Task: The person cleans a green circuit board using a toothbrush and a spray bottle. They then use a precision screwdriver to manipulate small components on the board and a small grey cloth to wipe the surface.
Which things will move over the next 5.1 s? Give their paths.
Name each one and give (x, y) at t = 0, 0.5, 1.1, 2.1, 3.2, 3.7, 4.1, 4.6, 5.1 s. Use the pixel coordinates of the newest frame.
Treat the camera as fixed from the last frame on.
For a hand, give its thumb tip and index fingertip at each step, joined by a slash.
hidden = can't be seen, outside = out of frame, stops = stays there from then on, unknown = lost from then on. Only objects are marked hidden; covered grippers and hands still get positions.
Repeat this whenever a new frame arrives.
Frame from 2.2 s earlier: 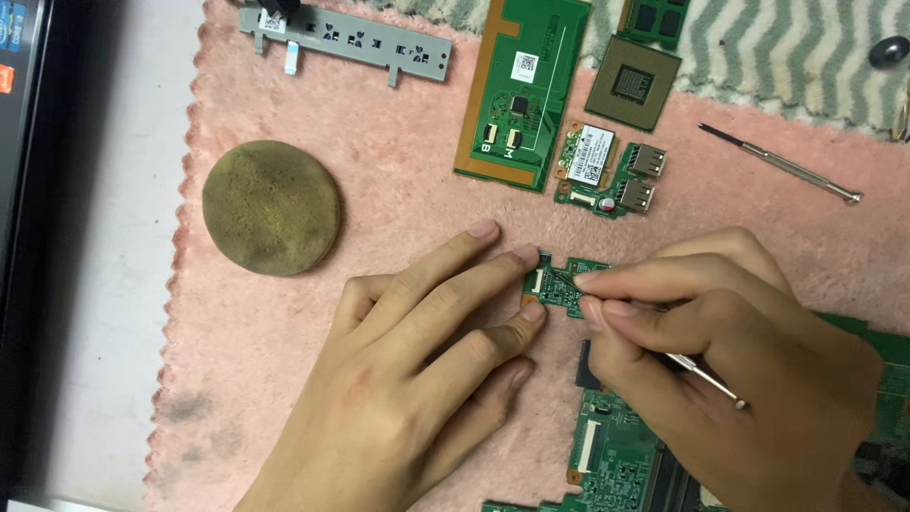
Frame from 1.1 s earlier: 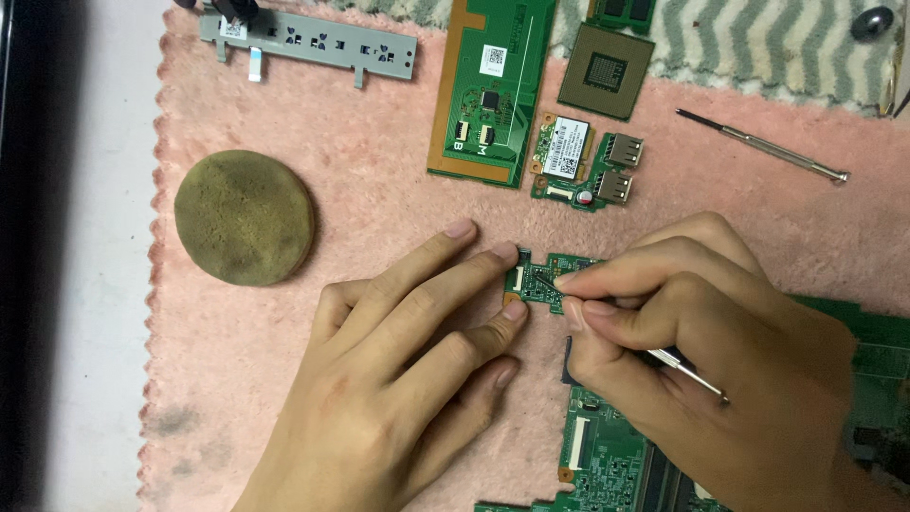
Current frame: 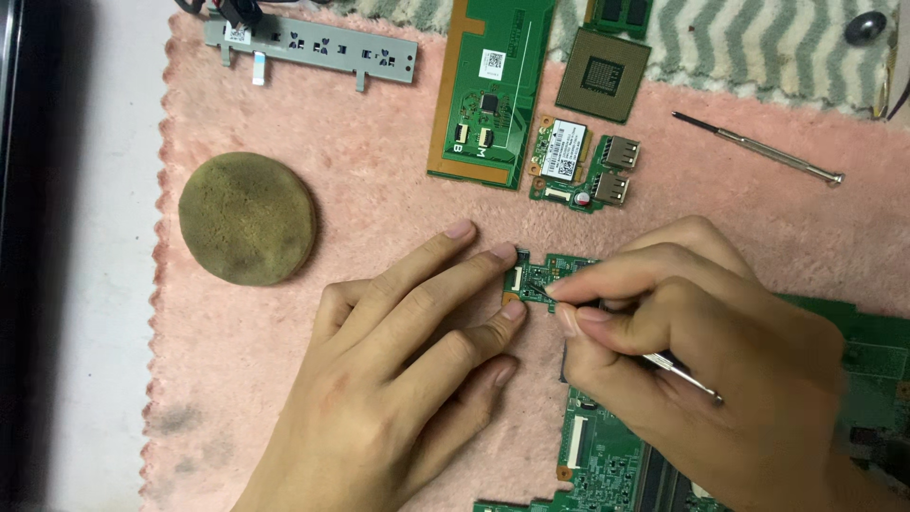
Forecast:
silver precision screwdriver: (636, 343) (647, 341) (641, 336) (646, 332) (651, 321) (652, 307) stops
right hand: (559, 306)/(617, 351) (566, 295)/(618, 343) (563, 294)/(607, 333) (566, 291)/(605, 329) (575, 280)/(605, 332) (567, 282)/(602, 314) (573, 284)/(608, 317) (572, 288)/(599, 323) (578, 282)/(603, 319)

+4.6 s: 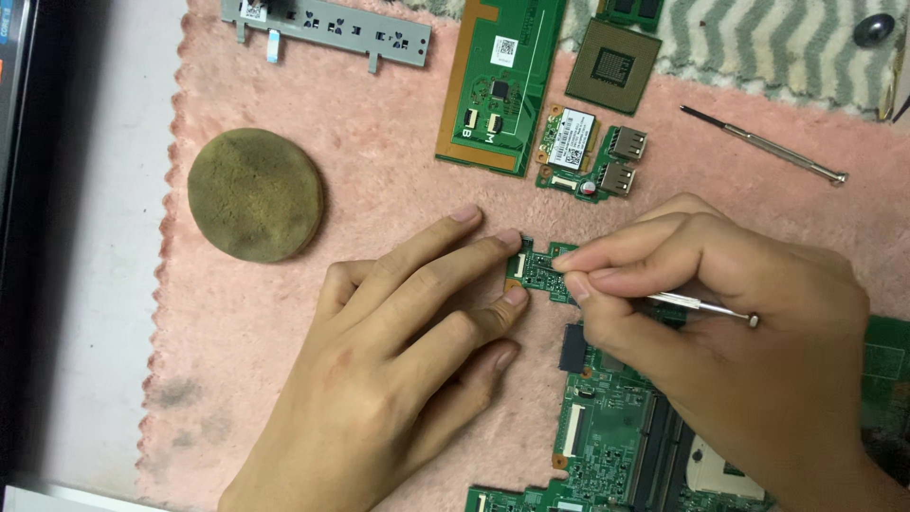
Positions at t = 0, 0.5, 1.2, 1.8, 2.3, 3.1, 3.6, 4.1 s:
left hand: (513, 343)/(520, 305) (511, 345)/(515, 313) (512, 346)/(519, 308) (514, 345)/(517, 310) (512, 348)/(519, 308) (515, 344)/(517, 302) (509, 325)/(516, 299) (510, 322)/(518, 295)
right hand: (574, 274)/(599, 308) (580, 269)/(604, 305) (574, 272)/(601, 305) (573, 267)/(596, 303) (574, 267)/(602, 305) (571, 262)/(596, 279) (574, 268)/(579, 279) (576, 269)/(581, 280)

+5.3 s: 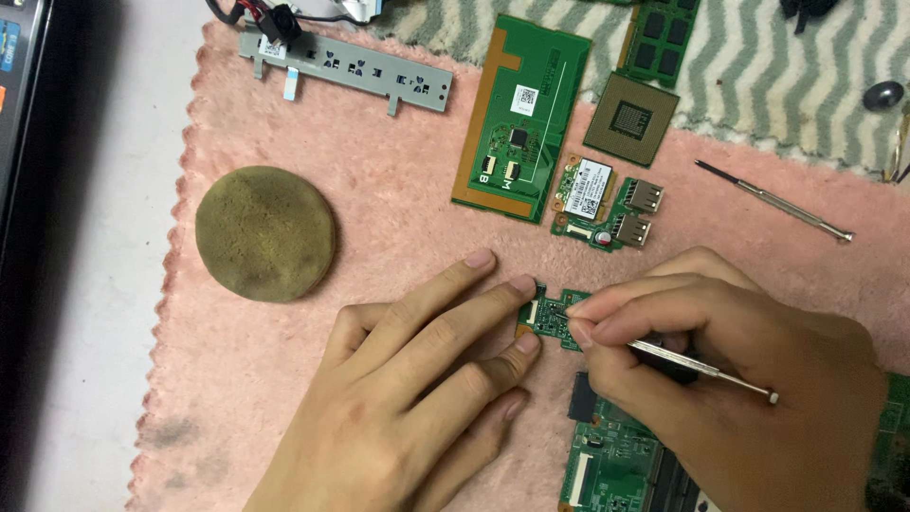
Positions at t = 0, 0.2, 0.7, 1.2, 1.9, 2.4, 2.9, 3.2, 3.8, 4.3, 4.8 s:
silver precision screwdriver: (665, 354) (663, 358) (665, 357) (669, 355) (790, 318) (664, 297) (640, 315) (635, 331) (705, 274) (691, 353) (705, 306)
left hand: (528, 397)/(539, 347) (527, 397)/(539, 349) (528, 396)/(539, 347) (530, 397)/(538, 347) (524, 402)/(522, 366) (526, 401)/(521, 368) (525, 399)/(521, 366) (524, 400)/(519, 366) (525, 399)/(513, 375) (529, 399)/(531, 360) (532, 392)/(537, 348)
right hand: (586, 317)/(600, 346) (587, 325)/(595, 352) (582, 315)/(600, 342) (598, 326)/(593, 343) (691, 320)/(651, 322) (605, 304)/(600, 274) (580, 311)/(568, 282) (591, 317)/(566, 305) (625, 286)/(636, 269) (593, 340)/(629, 346) (637, 305)/(678, 258)

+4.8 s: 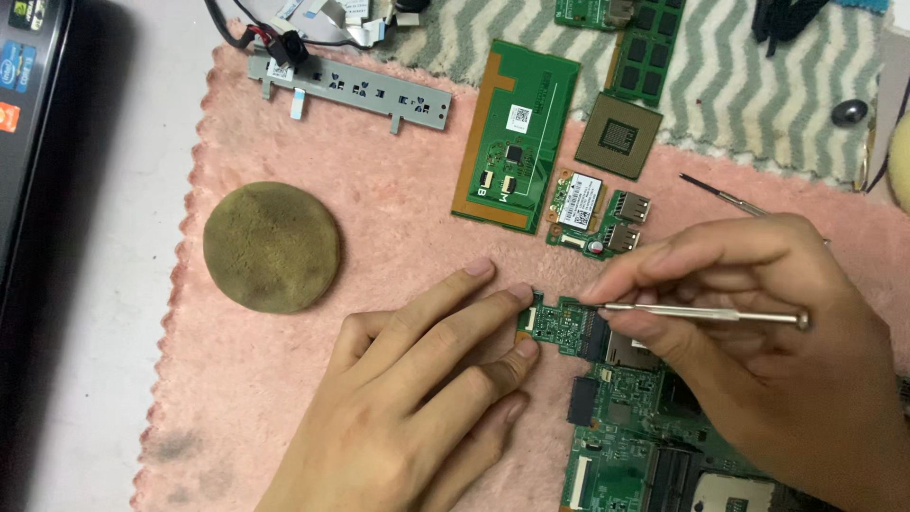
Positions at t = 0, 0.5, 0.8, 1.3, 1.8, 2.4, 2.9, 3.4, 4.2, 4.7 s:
silver precision screwdriver: (690, 313) (628, 314) (623, 315) (597, 288) (602, 266) (603, 264) (612, 253) (606, 262) (659, 293) outside
left hand: (529, 398)/(534, 355) (529, 408)/(531, 360) (526, 405)/(530, 363) (528, 404)/(531, 357) (528, 407)/(532, 356) (530, 406)/(532, 360) (530, 404)/(534, 355) (535, 405)/(538, 354) (485, 416)/(494, 389) (353, 352)/(366, 346)
right hand: (626, 313)/(664, 269) (583, 317)/(576, 303) (572, 316)/(573, 305) (570, 295)/(566, 297) (566, 291)/(569, 299) (571, 287)/(568, 297) (580, 279)/(571, 283) (579, 278)/(573, 284) (636, 336)/(632, 329) outside

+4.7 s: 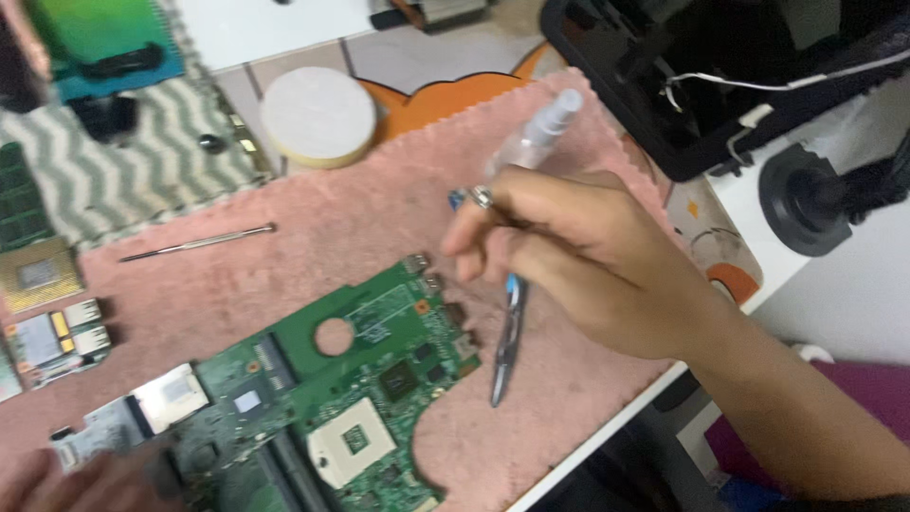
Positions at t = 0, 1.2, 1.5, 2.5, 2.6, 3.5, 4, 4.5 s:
silver precision screwdriver: (476, 228) (794, 186) (790, 186) (433, 94) (388, 87) (330, 278) (200, 275) (146, 287)
small grey cloth: hidden (724, 225) (715, 228) (365, 160) stops
left hand: (167, 491)/(189, 475) (667, 382)/(624, 262) (666, 392)/(619, 264) (235, 271)/(266, 212) (154, 346)/(197, 280) (166, 446)/(166, 416) (174, 437)/(169, 405) (150, 421)/(163, 410)
right hand: (495, 237)/(458, 259) (754, 216)/(724, 188) (732, 222)/(743, 210) (412, 55)/(376, 113) (387, 14)/(363, 108) (310, 305)/(307, 289) (183, 299)/(180, 316) (136, 314)/(129, 291)

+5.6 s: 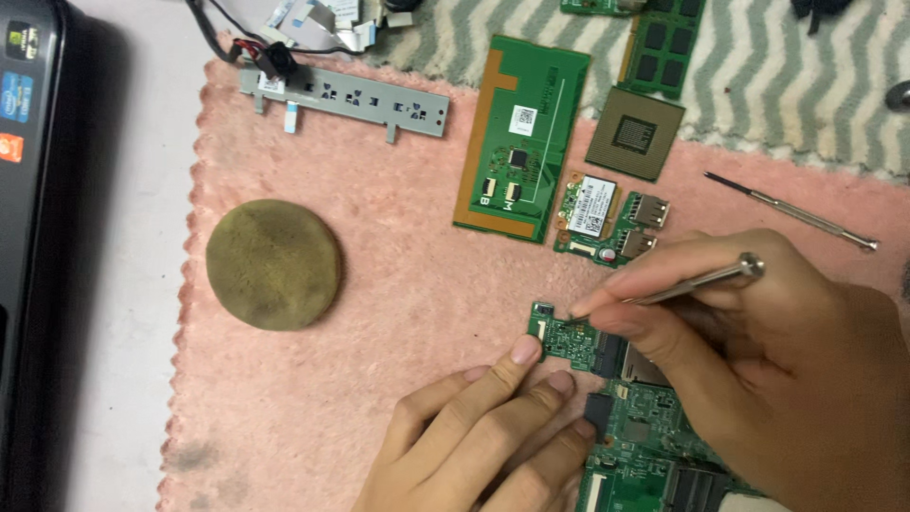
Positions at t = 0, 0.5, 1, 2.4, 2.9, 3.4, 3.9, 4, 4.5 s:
silver precision screwdriver: (665, 292) (633, 290) (643, 283) (622, 286) (621, 303) (650, 270) (647, 293) (649, 294) (631, 302)
left hand: (584, 430)/(592, 430) (590, 439)/(597, 425) (592, 442)/(597, 425) (585, 456)/(588, 431) (588, 456)/(587, 430) (586, 463)/(592, 437) (587, 457)/(589, 434) stops
right hand: (608, 298)/(625, 283) (571, 303)/(574, 294) (570, 293)/(579, 304) (573, 298)/(576, 317) (570, 311)/(569, 334) (577, 307)/(592, 310) (588, 321)/(601, 300) (588, 321)/(600, 301) (570, 325)/(583, 319)

